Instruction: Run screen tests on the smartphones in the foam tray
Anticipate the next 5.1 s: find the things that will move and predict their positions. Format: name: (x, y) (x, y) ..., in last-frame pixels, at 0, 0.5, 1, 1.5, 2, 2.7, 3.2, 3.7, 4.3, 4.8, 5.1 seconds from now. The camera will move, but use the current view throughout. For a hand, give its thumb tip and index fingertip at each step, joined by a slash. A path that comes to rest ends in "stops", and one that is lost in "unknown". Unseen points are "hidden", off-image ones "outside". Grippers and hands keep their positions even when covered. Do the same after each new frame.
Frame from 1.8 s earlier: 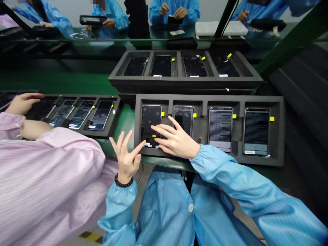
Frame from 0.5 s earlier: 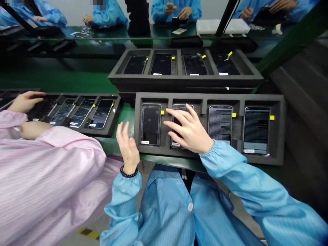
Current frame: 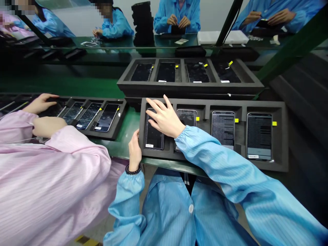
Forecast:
right hand: (150, 120)/(147, 114) (150, 120)/(150, 115) (167, 111)/(168, 112) (170, 112)/(169, 118) (170, 113)/(168, 117) (164, 115)/(167, 116) (166, 117)/(167, 115) (166, 138)/(166, 135) (154, 123)/(153, 119) (150, 141)/(148, 135) (151, 122)/(148, 115)

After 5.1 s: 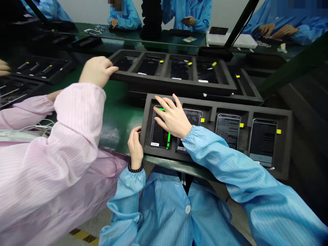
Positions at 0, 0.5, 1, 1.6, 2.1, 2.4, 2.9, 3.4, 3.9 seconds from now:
right hand: (155, 119)/(153, 111) (150, 155)/(150, 149) (153, 150)/(152, 144) (153, 153)/(150, 148) (153, 153)/(153, 148) (154, 153)/(152, 147) (159, 147)/(153, 139) (171, 143)/(165, 134) (170, 152)/(167, 146)

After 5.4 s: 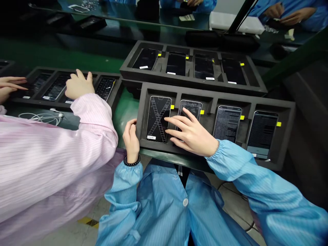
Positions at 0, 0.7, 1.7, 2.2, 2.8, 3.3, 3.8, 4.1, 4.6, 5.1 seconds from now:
black smartphone with yellow tab and white label: (189, 121) (189, 121) (189, 121) (189, 121) (193, 125) (193, 125) (193, 125) (193, 125) (193, 125) (195, 124)
right hand: (171, 138)/(166, 133) (194, 113)/(190, 106) (207, 107)/(207, 111) (205, 112)/(203, 116) (197, 114)/(195, 108) (210, 109)/(206, 111) (208, 109)/(203, 108) (201, 108)/(197, 104) (188, 101)/(185, 104) (200, 103)/(196, 106)

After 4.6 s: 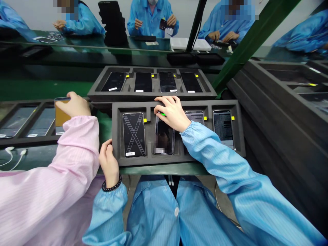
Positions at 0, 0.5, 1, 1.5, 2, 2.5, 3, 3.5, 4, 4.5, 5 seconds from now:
right hand: (157, 112)/(156, 115) (164, 113)/(162, 115) (164, 115)/(161, 112) (171, 118)/(170, 118) (172, 129)/(170, 127) (173, 149)/(173, 153) (155, 124)/(152, 119) (155, 161)/(154, 157) (155, 153)/(154, 149) (156, 152)/(154, 148) (156, 160)/(158, 158)

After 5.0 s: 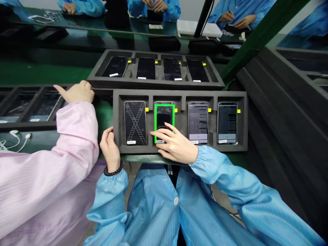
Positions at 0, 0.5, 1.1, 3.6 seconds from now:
right hand: (158, 150)/(159, 148) (159, 148)/(155, 143) (168, 147)/(169, 147) (200, 150)/(194, 158)

